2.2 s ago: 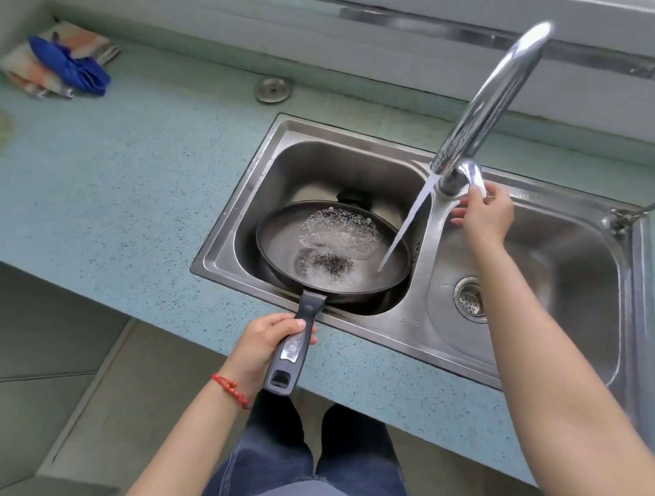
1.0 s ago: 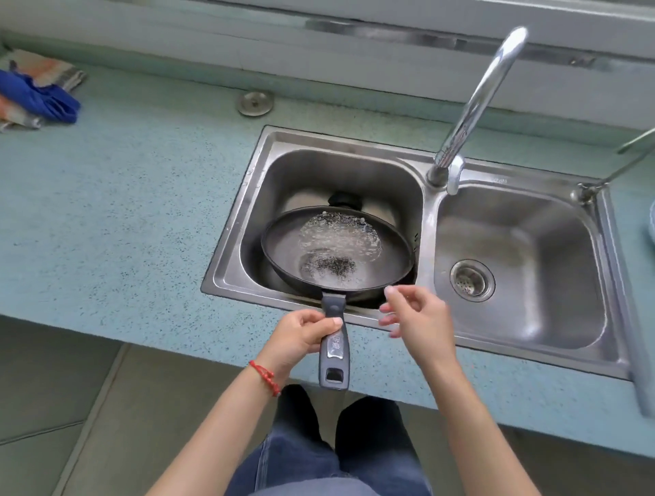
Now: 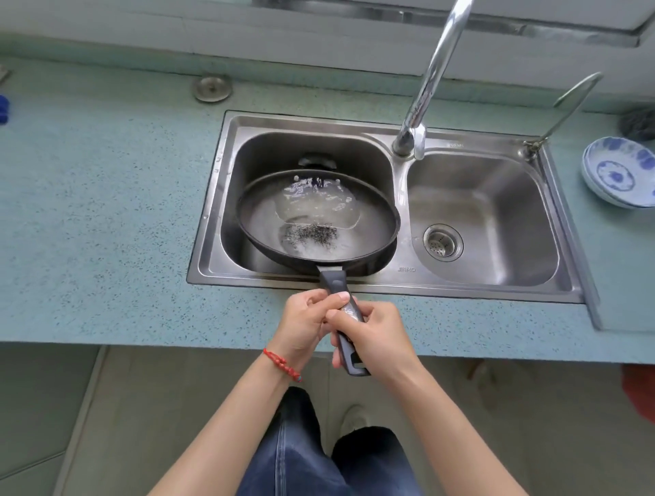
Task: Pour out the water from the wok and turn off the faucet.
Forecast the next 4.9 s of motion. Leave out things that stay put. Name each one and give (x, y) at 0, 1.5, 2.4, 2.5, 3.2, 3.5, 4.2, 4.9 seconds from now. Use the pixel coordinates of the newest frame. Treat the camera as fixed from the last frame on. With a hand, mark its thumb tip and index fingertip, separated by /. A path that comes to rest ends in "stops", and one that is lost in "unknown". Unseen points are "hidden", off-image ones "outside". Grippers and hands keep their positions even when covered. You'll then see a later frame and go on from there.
black wok with long handle: (318, 219) (323, 166) (318, 132) (318, 133) (325, 144) (338, 155) (338, 183) (312, 166)
left hand: (347, 295)/(349, 306) (369, 298)/(373, 312) (366, 297)/(360, 303) (365, 297)/(359, 304) (361, 301)/(353, 307) (357, 302)/(348, 308) (348, 310)/(342, 317) (349, 305)/(349, 315)
right hand: (331, 316)/(336, 335) (356, 350)/(346, 349) (349, 360)/(349, 365) (350, 360)/(348, 363) (346, 362)/(349, 374) (351, 367)/(346, 371) (332, 374)/(333, 394) (336, 365)/(337, 370)

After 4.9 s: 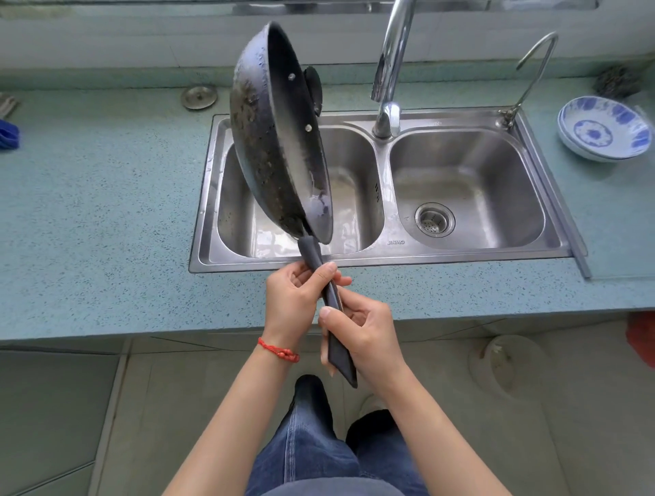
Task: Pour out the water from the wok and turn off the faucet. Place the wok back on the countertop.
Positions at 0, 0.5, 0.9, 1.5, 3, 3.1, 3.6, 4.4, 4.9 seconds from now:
black wok with long handle: (280, 135) (269, 147) (248, 148) (251, 161) hidden hidden hidden hidden outside
left hand: (333, 264)/(333, 272) (330, 258)/(331, 273) (311, 245)/(326, 254) (313, 259)/(321, 276) outside outside outside outside outside
right hand: (319, 310)/(323, 318) (309, 311)/(320, 310) (289, 296)/(294, 299) (299, 315)/(306, 317) outside outside outside outside outside

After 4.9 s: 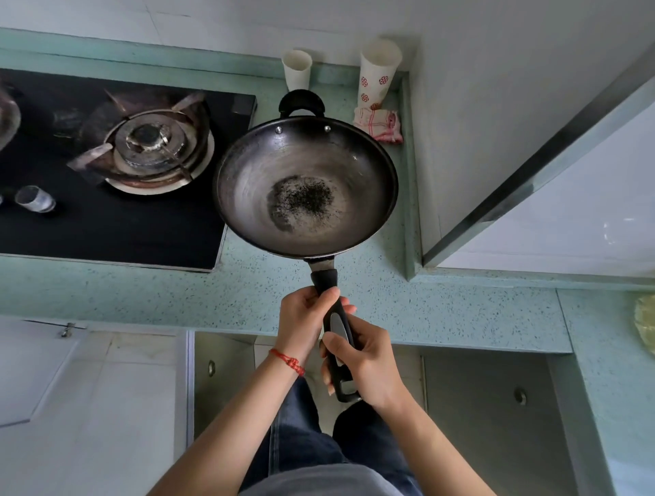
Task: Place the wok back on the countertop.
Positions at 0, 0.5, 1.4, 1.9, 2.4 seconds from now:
black wok with long handle: (305, 187) (310, 175) (311, 158) (311, 158) (306, 162)
left hand: (336, 289)/(343, 302) (344, 276)/(350, 288) (376, 238)/(377, 260) (384, 236)/(386, 248) (370, 267)/(361, 252)
right hand: (326, 333)/(330, 348) (337, 314)/(340, 326) (382, 274)/(376, 276) (394, 267)/(389, 270) (413, 274)/(418, 257)

